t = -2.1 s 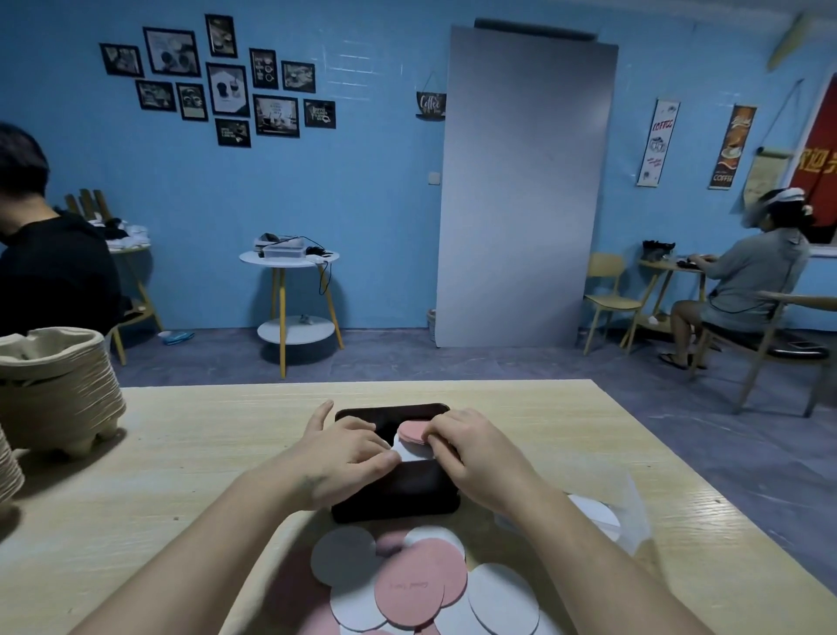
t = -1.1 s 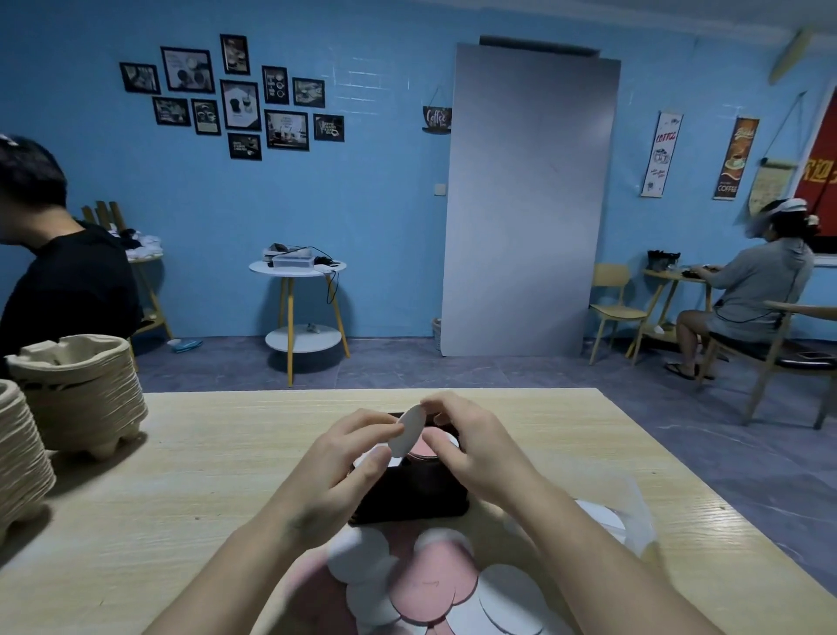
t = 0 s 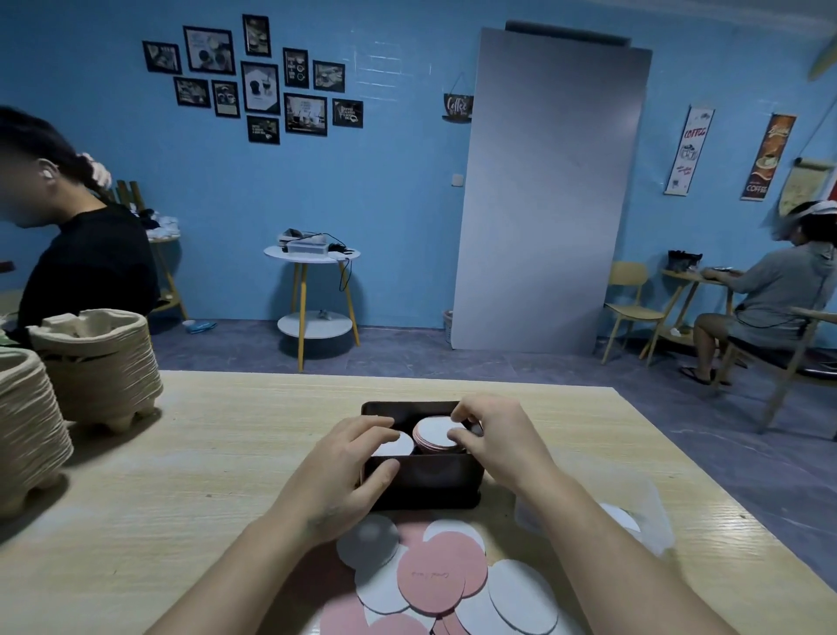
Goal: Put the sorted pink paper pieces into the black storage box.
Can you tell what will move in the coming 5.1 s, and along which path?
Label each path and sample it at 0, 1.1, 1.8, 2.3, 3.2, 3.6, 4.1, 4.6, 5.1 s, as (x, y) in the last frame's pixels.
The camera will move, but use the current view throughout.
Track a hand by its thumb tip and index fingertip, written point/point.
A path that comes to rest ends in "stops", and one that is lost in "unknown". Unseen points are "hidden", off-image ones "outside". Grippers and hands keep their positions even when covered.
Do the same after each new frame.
pink paper disc with writing: (430, 576) (430, 576) (444, 573) (458, 559) (453, 577) (438, 564) (440, 569) (440, 570) (445, 562)
white paper disc: (368, 541) (368, 541) (383, 556) (395, 567) (392, 562) (370, 537) (364, 546) (373, 551) (372, 541)
left hand: (392, 460)/(400, 437) (436, 620)/(440, 549) (456, 628)/(456, 551) (437, 613)/(439, 537) (412, 597)/(412, 550) (369, 596)/(375, 531) (354, 590)/(352, 570) (362, 590)/(368, 525) (363, 592)/(360, 538)
right hand: (450, 431)/(452, 423) outside/(520, 581) (464, 628)/(467, 539) (464, 611)/(480, 582) (448, 629)/(458, 574) (426, 616)/(436, 563) (427, 621)/(441, 571) (426, 623)/(446, 576) (434, 612)/(449, 558)

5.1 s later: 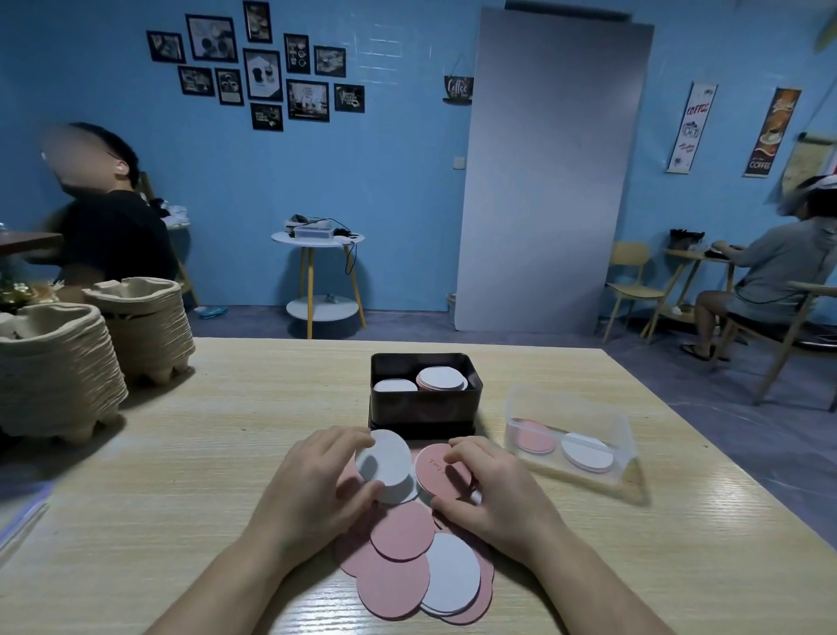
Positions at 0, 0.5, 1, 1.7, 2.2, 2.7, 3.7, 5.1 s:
white paper disc: (383, 458) (422, 476) (426, 479) (452, 507) (450, 512) (451, 507) hidden hidden
pink paper disc: (402, 530) (402, 530) (402, 530) (402, 530) (392, 533) (390, 528) (440, 505) (437, 496)
left hand: (377, 486)/(373, 449) (407, 502)/(406, 473) (385, 495)/(403, 465) (381, 566)/(393, 506) (391, 559)/(403, 515) (384, 553)/(387, 505) (426, 545)/(421, 492) (421, 520)/(418, 492)
right hand: (434, 500)/(447, 466) (420, 513)/(421, 457) (420, 517)/(423, 463) (437, 542)/(447, 484) (437, 548)/(447, 494) (440, 545)/(449, 491) (438, 548)/(442, 504) (430, 533)/(448, 499)

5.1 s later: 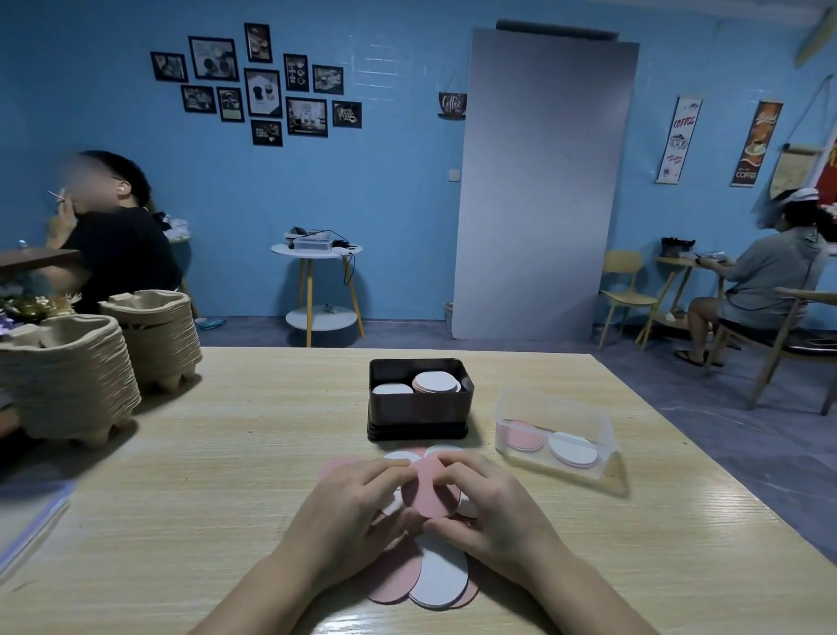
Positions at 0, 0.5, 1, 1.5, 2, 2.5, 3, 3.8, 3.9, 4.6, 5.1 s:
pink paper disc: (430, 486) (439, 414) (438, 365) (436, 375) stops
white paper disc: (399, 466) (399, 466) (399, 466) (399, 466) (399, 466) (399, 466) (400, 472) (424, 473) (425, 472) (427, 474) (442, 467)
left hand: (416, 509)/(414, 485) (390, 430)/(393, 409) (388, 396)/(392, 387) (387, 406)/(391, 394) (357, 480)/(360, 464) (376, 481)/(381, 465) (403, 487)/(400, 451) (419, 500)/(416, 464) (420, 501)/(419, 459) (407, 497)/(408, 473) (407, 517)/(404, 458)
right hand: (424, 520)/(441, 491) (433, 439)/(448, 417) (427, 378)/(444, 367) (442, 384)/(446, 376) (442, 475)/(446, 465) (436, 486)/(445, 463) (445, 489)/(452, 462) (428, 499)/(428, 450) (430, 498)/(429, 458) (428, 507)/(440, 484) (440, 499)/(452, 477)

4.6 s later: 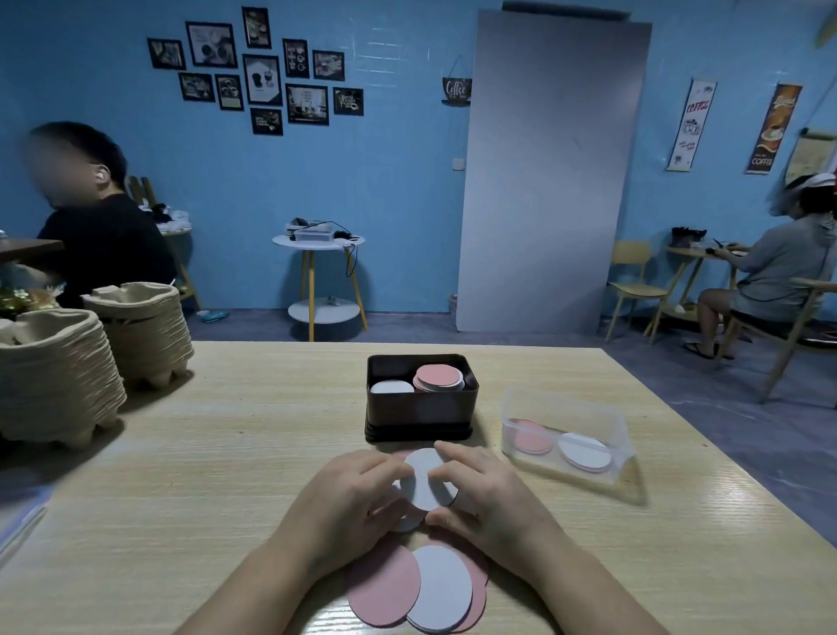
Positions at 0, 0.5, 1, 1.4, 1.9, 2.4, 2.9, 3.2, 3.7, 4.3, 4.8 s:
white paper disc: (428, 479) (444, 472) (438, 482) hidden hidden hidden hidden hidden hidden hidden hidden
white paper disc: (402, 511) (396, 503) (404, 481) (425, 474) (431, 471) (430, 476) (448, 530) (446, 527) hidden hidden hidden
pink paper disc: (383, 585) (383, 585) (383, 585) (383, 585) (383, 585) (383, 585) (378, 580) (375, 542) (438, 528) (446, 525) (477, 522)
left hand: (405, 505)/(407, 478) (406, 528)/(403, 463) (408, 510)/(405, 449) (408, 508)/(409, 458) (400, 497)/(411, 471) (400, 497)/(406, 462) (389, 623)/(399, 530) (383, 592)/(386, 515) (448, 573)/(440, 490) (407, 557)/(422, 530) (436, 632)/(431, 545)
right hand: (429, 516)/(441, 491) (441, 508)/(455, 483) (427, 520)/(429, 466) (433, 506)/(442, 476) (431, 509)/(441, 479) (430, 519)/(439, 484) (443, 580)/(451, 530) (445, 578)/(449, 526) (445, 573)/(447, 532) (448, 572)/(452, 528) (477, 568)/(485, 527)

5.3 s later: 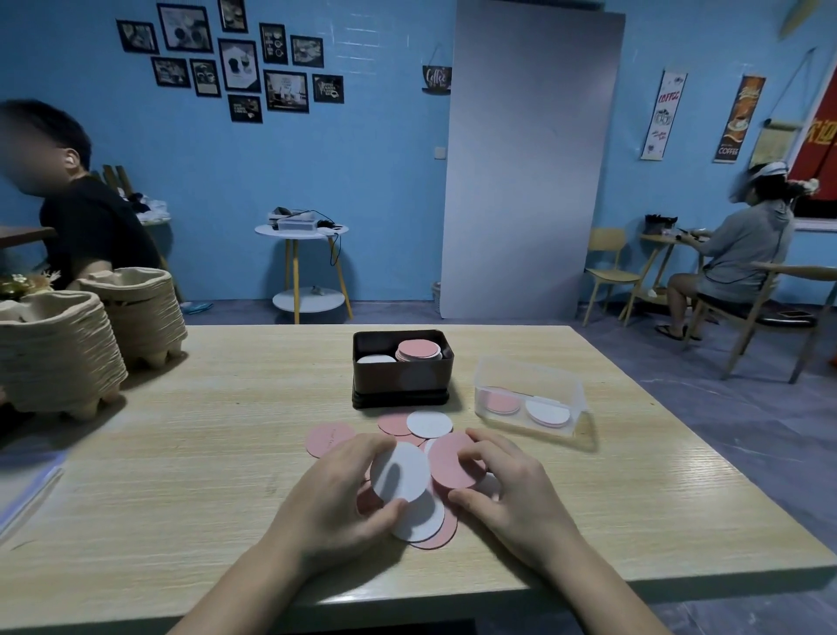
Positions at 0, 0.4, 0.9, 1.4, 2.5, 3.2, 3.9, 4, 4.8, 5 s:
pink paper disc: (456, 461) (452, 477) hidden hidden hidden hidden hidden hidden hidden hidden
white paper disc: (400, 473) (417, 481) (440, 470) (437, 474) (380, 337) (375, 354) stops
left hand: (401, 504)/(397, 448) (422, 514)/(418, 448) (417, 500)/(421, 451) (406, 496)/(416, 461) (358, 368)/(361, 358) (355, 371)/(361, 359) (355, 368)/(363, 361) (355, 368)/(363, 361) (359, 404)/(365, 402) (360, 451)/(364, 446)
right hand: (453, 496)/(461, 469) (437, 518)/(434, 453) (446, 502)/(449, 469) (437, 511)/(451, 478) (375, 350)/(389, 335) (382, 351)/(391, 344) (412, 351)/(400, 360) (414, 353)/(401, 362) (431, 408)/(430, 411) (453, 441)/(452, 444)

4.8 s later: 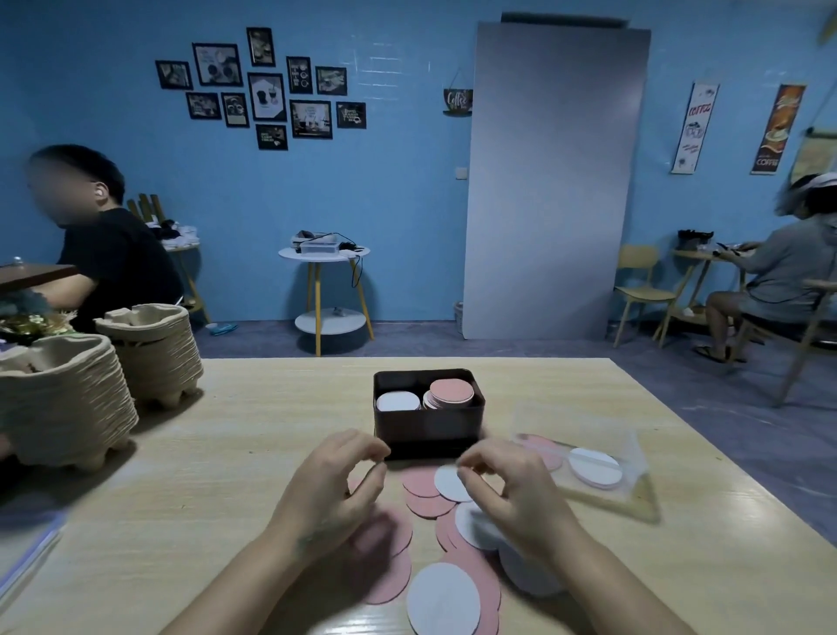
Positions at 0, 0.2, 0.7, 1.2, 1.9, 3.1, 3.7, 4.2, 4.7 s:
white paper disc: (531, 567) (531, 567) (530, 557) (536, 542) (514, 548) (480, 554) hidden hidden hidden
white paper disc: (442, 600) (442, 600) (442, 600) (442, 599) (432, 552) (450, 561) (459, 553) (467, 531) (523, 520)
left hand: (381, 468)/(388, 465) (382, 524)/(386, 517) (434, 553)/(434, 540) (442, 577)/(446, 551) (450, 602)/(443, 523) (435, 600)/(449, 552) (448, 584)/(450, 556) (441, 564)/(461, 554) (494, 548)/(510, 537)
right hand: (464, 472)/(462, 476) (490, 515)/(489, 517) (524, 602)/(516, 527) (530, 582)/(529, 532) (509, 592)/(510, 526) (465, 617)/(473, 549) (477, 586)/(467, 557) (487, 572)/(474, 530) (534, 569)/(535, 528)

